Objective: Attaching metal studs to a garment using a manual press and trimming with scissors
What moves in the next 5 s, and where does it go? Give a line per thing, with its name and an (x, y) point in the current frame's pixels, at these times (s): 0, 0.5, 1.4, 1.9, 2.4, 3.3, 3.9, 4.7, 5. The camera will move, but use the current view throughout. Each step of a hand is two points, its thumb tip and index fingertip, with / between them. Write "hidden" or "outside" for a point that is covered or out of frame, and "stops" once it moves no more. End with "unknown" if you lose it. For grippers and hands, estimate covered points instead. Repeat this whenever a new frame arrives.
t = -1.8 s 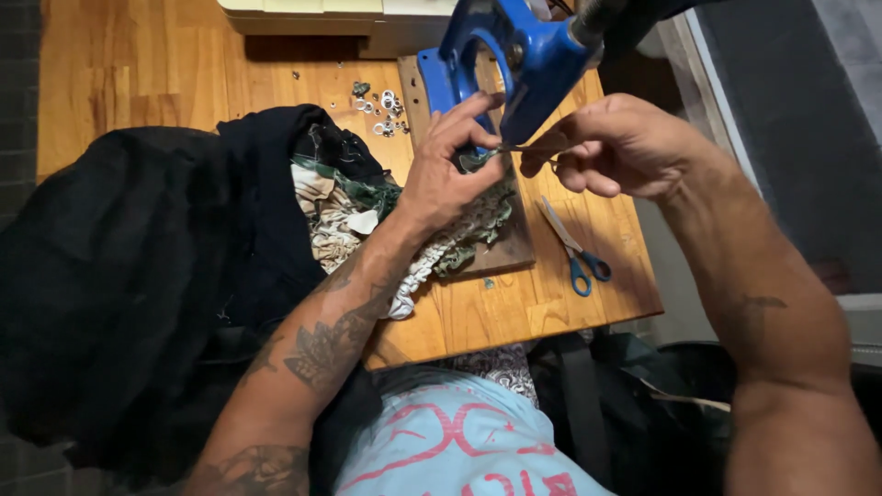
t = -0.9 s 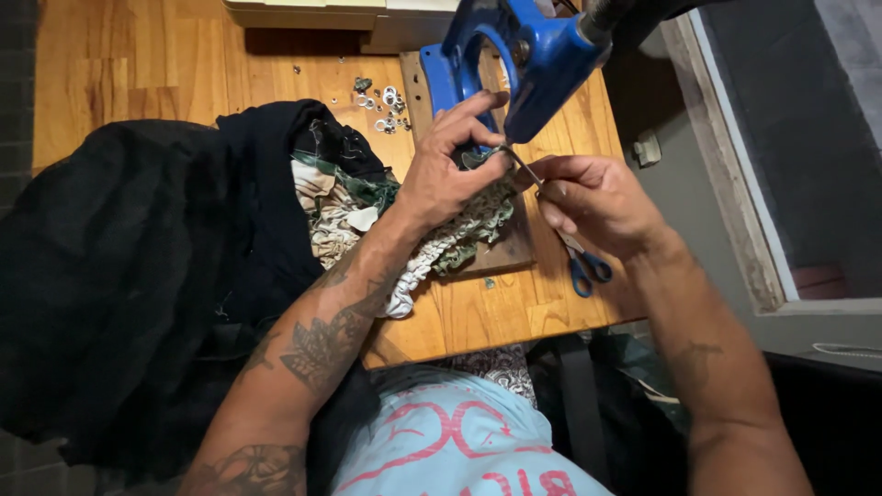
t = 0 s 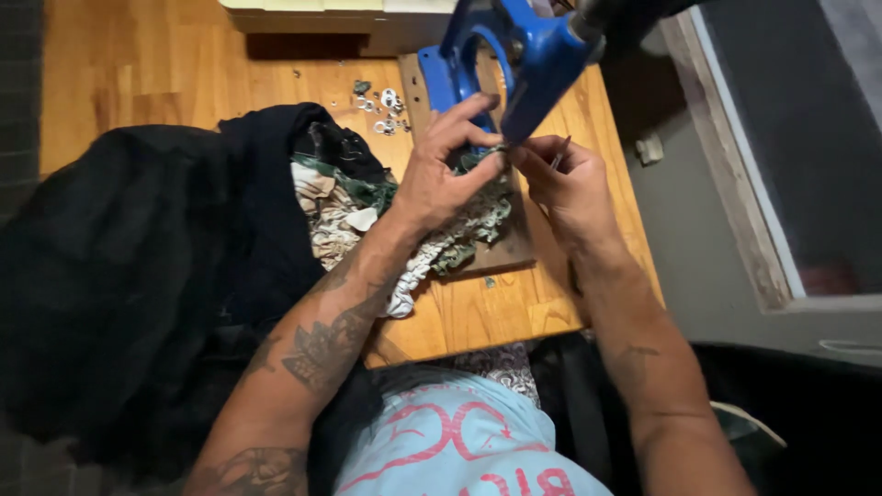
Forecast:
small silver metal scissors: (560, 157) (552, 136) (548, 146) (545, 127) (547, 145) hidden hidden hidden hidden
left hand: (500, 160)/(500, 148) (496, 152)/(503, 139) (496, 151)/(497, 138) (495, 141)/(496, 138) (496, 145)/(493, 135) (490, 158)/(494, 139) (492, 176)/(496, 160) (485, 177)/(487, 178) (487, 173)/(489, 174)
right hand: (518, 152)/(521, 154) (515, 153)/(522, 152) (494, 145)/(506, 148) (498, 133)/(502, 142) (504, 147)/(511, 144) (490, 158)/(512, 153) (495, 171)/(507, 157) (493, 176)/(496, 167) (500, 169)/(496, 168)

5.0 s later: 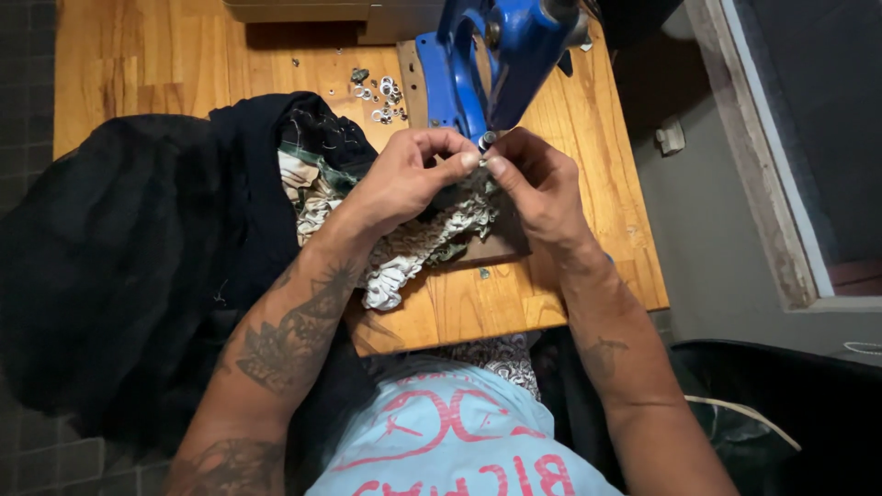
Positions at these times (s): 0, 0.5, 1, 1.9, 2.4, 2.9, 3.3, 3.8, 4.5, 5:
small silver metal scissors: hidden hidden (536, 145) (538, 119) (543, 121) (540, 139) hidden hidden hidden hidden
left hand: (475, 160)/(478, 161) (487, 157)/(486, 149) (482, 143)/(480, 151) (483, 131)/(471, 141) (484, 133)/(483, 132) (483, 134)/(479, 127) (480, 145)/(476, 133) (479, 155)/(485, 127) (466, 161)/(467, 137) (482, 220)/(483, 161)
right hand: (487, 155)/(485, 154) (493, 153)/(494, 152) (492, 143)/(493, 147) (493, 124)/(507, 139) (484, 127)/(502, 138) (487, 140)/(502, 136) (486, 148)/(502, 141) (488, 153)/(502, 142) (481, 177)/(493, 167) (504, 175)/(513, 159)

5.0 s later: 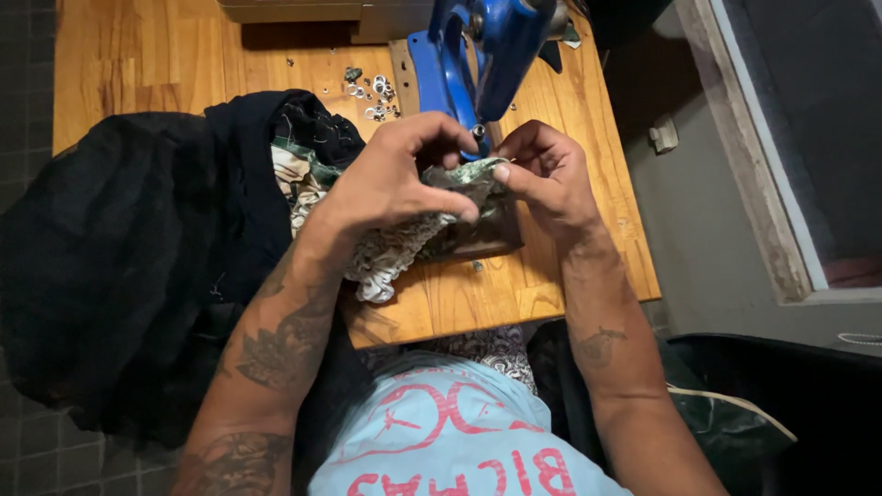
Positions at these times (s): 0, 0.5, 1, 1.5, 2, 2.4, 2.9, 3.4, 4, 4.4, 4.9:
green and white ruffled garment: (420, 231) (426, 221) (427, 224) (424, 226) (431, 223) (432, 217) (437, 213) stops
left hand: (474, 210)/(474, 152) (453, 161)/(454, 163) (445, 169)/(459, 172) (471, 156)/(454, 145) (465, 160)/(470, 150) (465, 133)/(461, 140) (471, 125)/(462, 140) (472, 120)/(462, 141) (471, 120)/(470, 129) (472, 124)/(465, 141) (470, 131)/(465, 139)
right hand: (496, 167)/(504, 152) (494, 168)/(494, 146) (497, 168)/(491, 152) (474, 181)/(483, 159) (482, 164)/(492, 148) (489, 139)/(499, 142) (510, 144)/(511, 144) (510, 130)/(518, 142) (513, 136)/(518, 140) (514, 134)/(516, 138) (507, 133)/(504, 142)

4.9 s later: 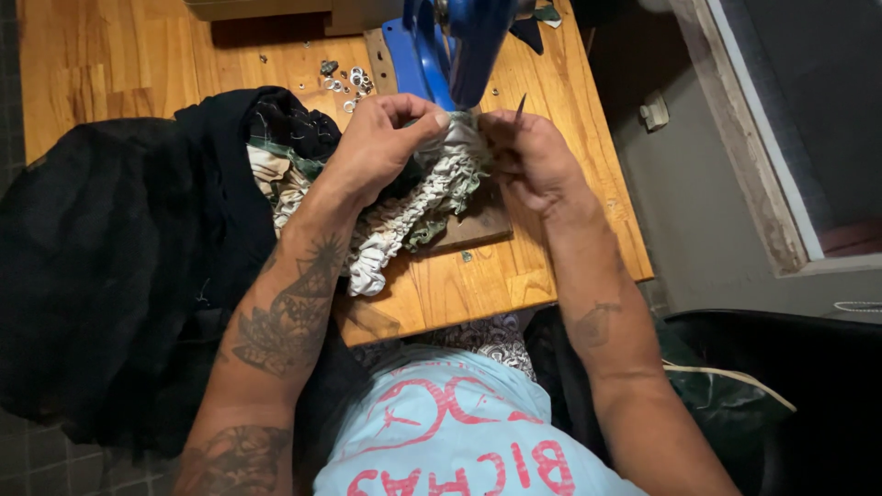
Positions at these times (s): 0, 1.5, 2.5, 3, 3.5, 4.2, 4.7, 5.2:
green and white ruffled garment: (422, 203) (361, 205) (348, 202) stops
small silver metal scissors: (520, 112) hidden (503, 118) (482, 109) (478, 103) (472, 104) (473, 109) (474, 110)
left hand: (448, 120)/(443, 128) (463, 121)/(455, 114) (451, 125)/(445, 128) (457, 125)/(448, 120) (449, 127)/(445, 122) (448, 130)/(443, 125) stops
right hand: (486, 120)/(484, 129) (454, 131)/(470, 133) (523, 142)/(519, 132) (517, 114)/(500, 123) (518, 93)/(497, 106) (492, 87)/(491, 110) (509, 97)/(541, 110) (501, 119)/(486, 123)

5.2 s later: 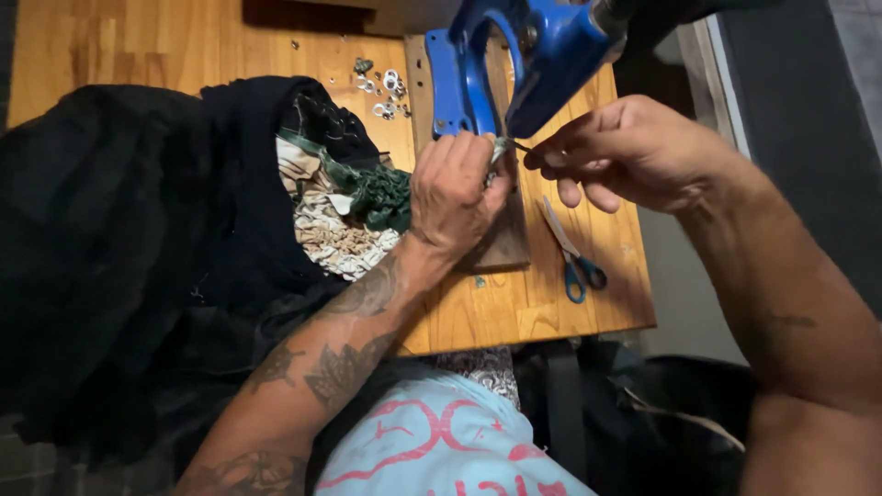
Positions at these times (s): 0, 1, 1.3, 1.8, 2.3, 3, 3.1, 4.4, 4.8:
small silver metal scissors: (528, 149) (524, 176) (520, 177) (519, 172) (536, 170) (528, 156) (527, 155) (525, 148) (518, 173)
left hand: (493, 156)/(488, 160) (501, 175)/(489, 160) (497, 176)/(489, 160) (499, 181)/(489, 162) (503, 164)/(488, 169) (502, 163)/(484, 169) (502, 164)/(485, 168) (495, 158)/(488, 162) (502, 156)/(489, 160)
right hand: (556, 163)/(536, 162) (538, 197)/(520, 180) (528, 200)/(514, 184) (528, 193)/(515, 182) (572, 171)/(564, 192) (548, 158)/(547, 176) (548, 160)/(546, 176) (561, 144)/(540, 159) (520, 209)/(519, 175)

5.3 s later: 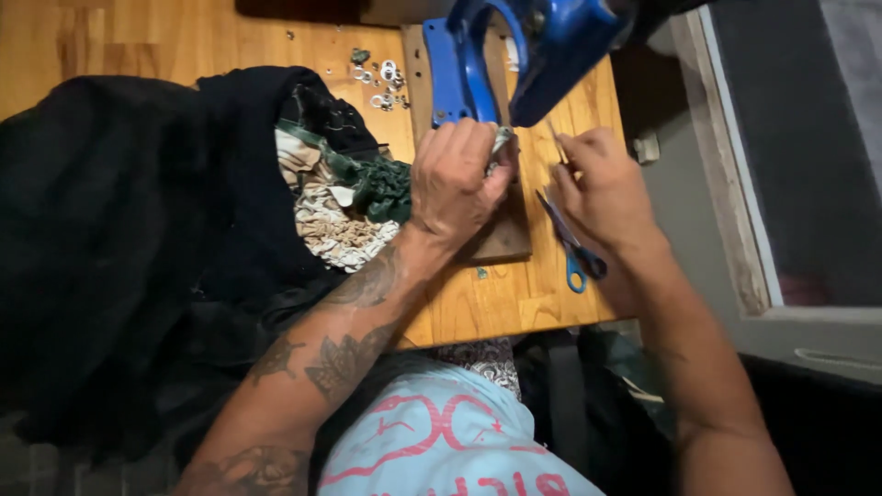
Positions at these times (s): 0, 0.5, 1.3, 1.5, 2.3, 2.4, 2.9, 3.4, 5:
green and white ruffled garment: (373, 205) (374, 204) (375, 209) (373, 207) (375, 206) (373, 206) (372, 204) (361, 205) (450, 229)
small silver metal scissors: (558, 143) hidden hidden hidden hidden hidden hidden hidden (548, 177)
left hand: (507, 155)/(490, 157) (507, 149)/(491, 155) (497, 146)/(490, 152) (497, 158)/(489, 150) (488, 168)/(491, 141) (490, 168)/(490, 140) (499, 158)/(491, 148) (493, 165)/(488, 132) (504, 151)/(505, 128)
right hand: (560, 165)/(559, 140) (546, 169)/(541, 172) (508, 145)/(508, 151) (507, 141)/(510, 150) (498, 154)/(501, 143) (502, 151)/(504, 144) (506, 141)/(516, 132) (497, 137)/(507, 120) unknown

